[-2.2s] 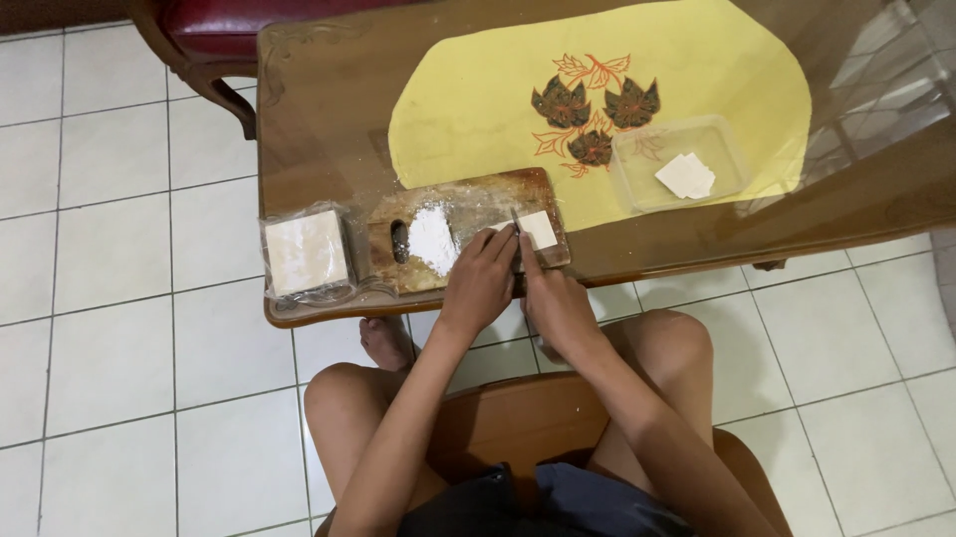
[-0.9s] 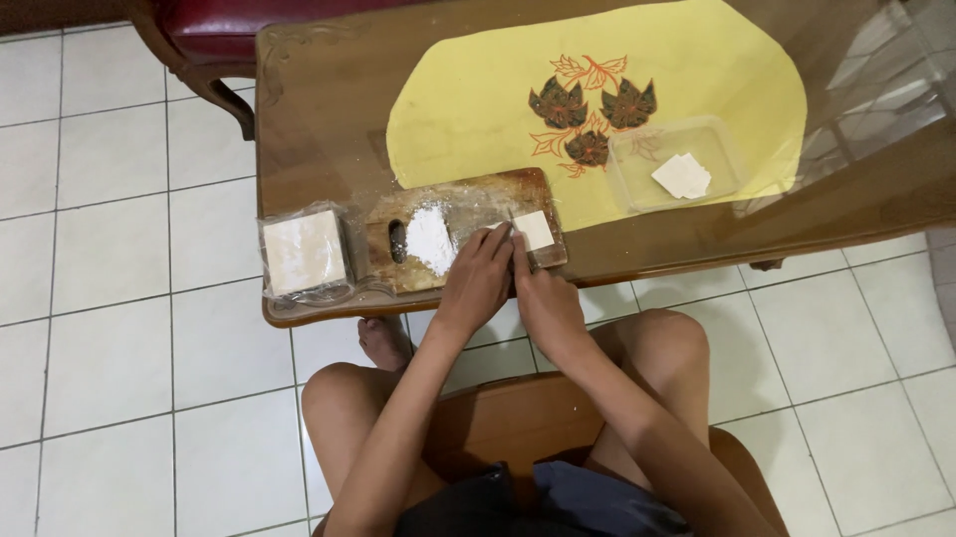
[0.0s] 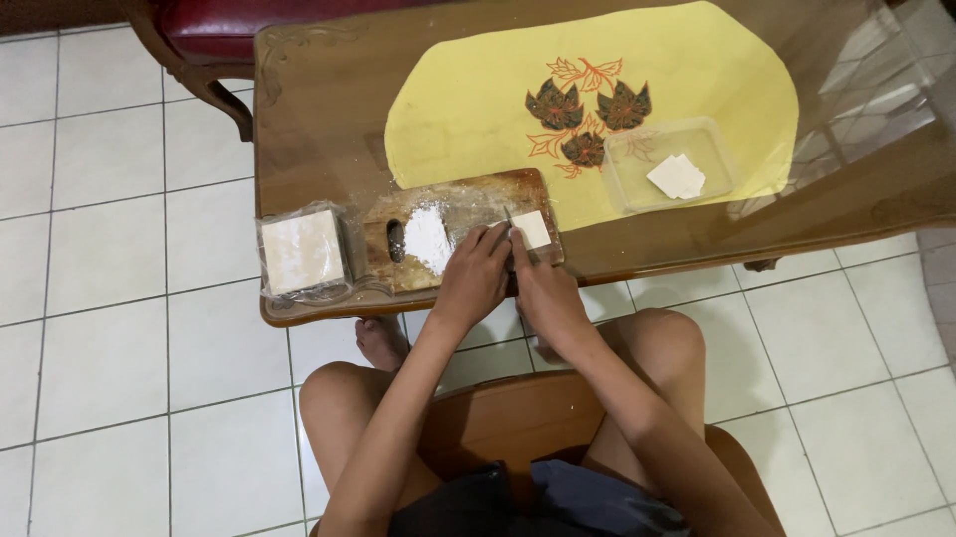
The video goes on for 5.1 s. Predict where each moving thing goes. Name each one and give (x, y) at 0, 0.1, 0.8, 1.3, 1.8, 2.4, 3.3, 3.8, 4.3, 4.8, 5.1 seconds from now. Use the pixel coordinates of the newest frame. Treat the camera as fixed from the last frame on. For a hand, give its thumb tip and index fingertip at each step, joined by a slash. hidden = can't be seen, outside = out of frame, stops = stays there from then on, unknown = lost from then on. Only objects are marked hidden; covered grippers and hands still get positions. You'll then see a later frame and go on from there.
kitchen knife: (512, 234) (512, 235) (516, 239) (516, 245) (515, 245) (509, 226) (519, 246) (516, 246) (512, 229) (520, 252) (517, 239)
right hand: (528, 289)/(518, 230) (529, 287)/(517, 231) (534, 295)/(523, 238) (533, 307)/(522, 246) (519, 300)/(520, 242) (515, 297)/(514, 228) (518, 306)/(527, 253) (512, 302)/(524, 248) (512, 303)/(517, 231) (534, 313)/(529, 257) (513, 305)/(521, 242)

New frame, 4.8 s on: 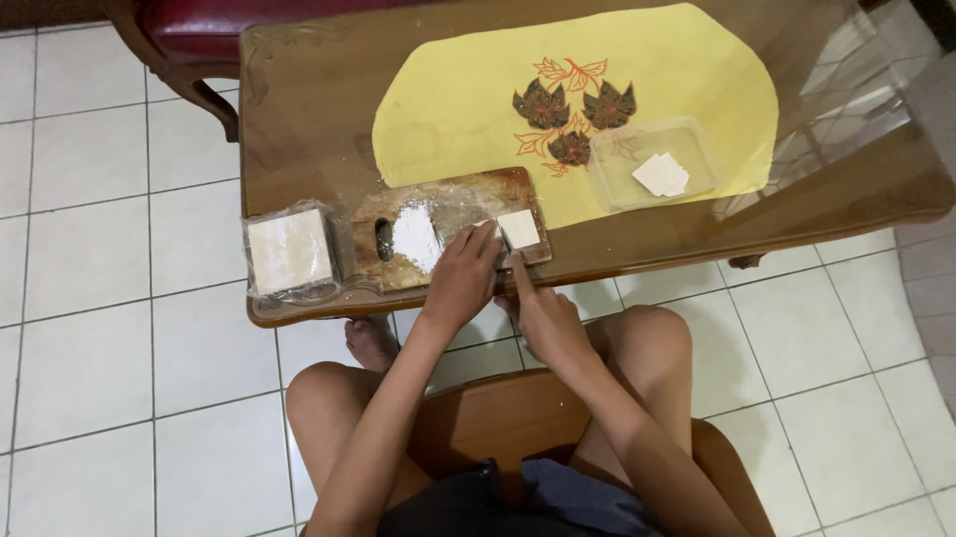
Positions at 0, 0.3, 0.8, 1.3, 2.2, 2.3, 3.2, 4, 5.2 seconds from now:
kitchen knife: (508, 251) (504, 238) (546, 253) (563, 235) (562, 235) (563, 236) (565, 233) (567, 231) (713, 209)
small stack of cut dough wrappers: (518, 228) (518, 228) (518, 228) (511, 231) (514, 227) (518, 226) (519, 231) (520, 241) (677, 160)
left hand: (490, 264)/(500, 244) (492, 264)/(499, 243) (485, 244)/(486, 218) (493, 253)/(473, 224) (509, 226)/(505, 211) (511, 223)/(510, 211) (521, 240)/(514, 217) (519, 244)/(527, 227) (421, 226)/(418, 203)
right hand: (523, 311)/(516, 255) (501, 303)/(509, 241) (551, 278)/(544, 230) (547, 244)/(581, 191) (548, 247)/(584, 188) (549, 248)/(585, 188) (539, 251)/(586, 186) (539, 242)/(591, 186) (682, 182)/(761, 177)

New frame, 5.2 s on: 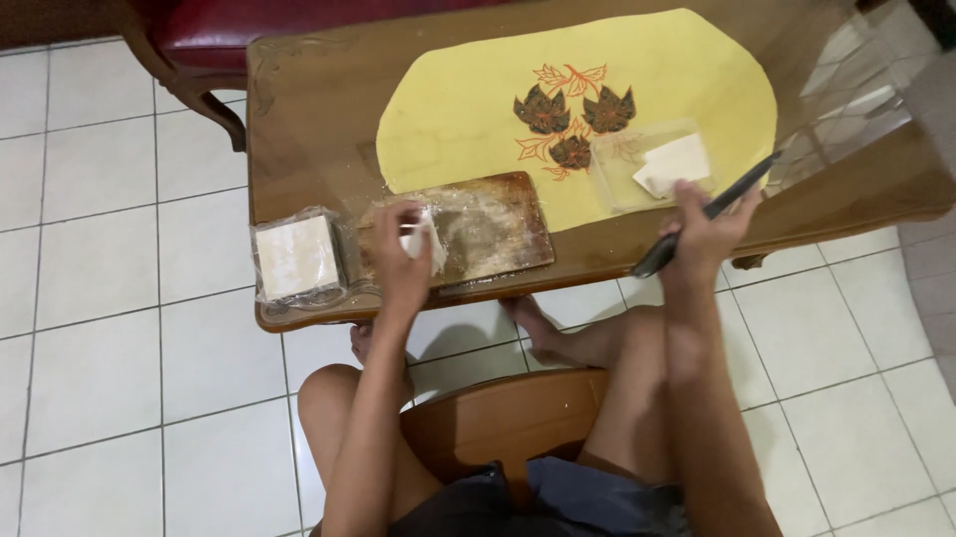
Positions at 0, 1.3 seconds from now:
kitchen knife: (713, 209) (536, 221)
small stack of cut dough wrappers: (677, 161) (660, 176)
left hand: (424, 229)/(421, 206) (310, 263)/(304, 242)
right hand: (682, 182)/(760, 177) (516, 228)/(534, 176)

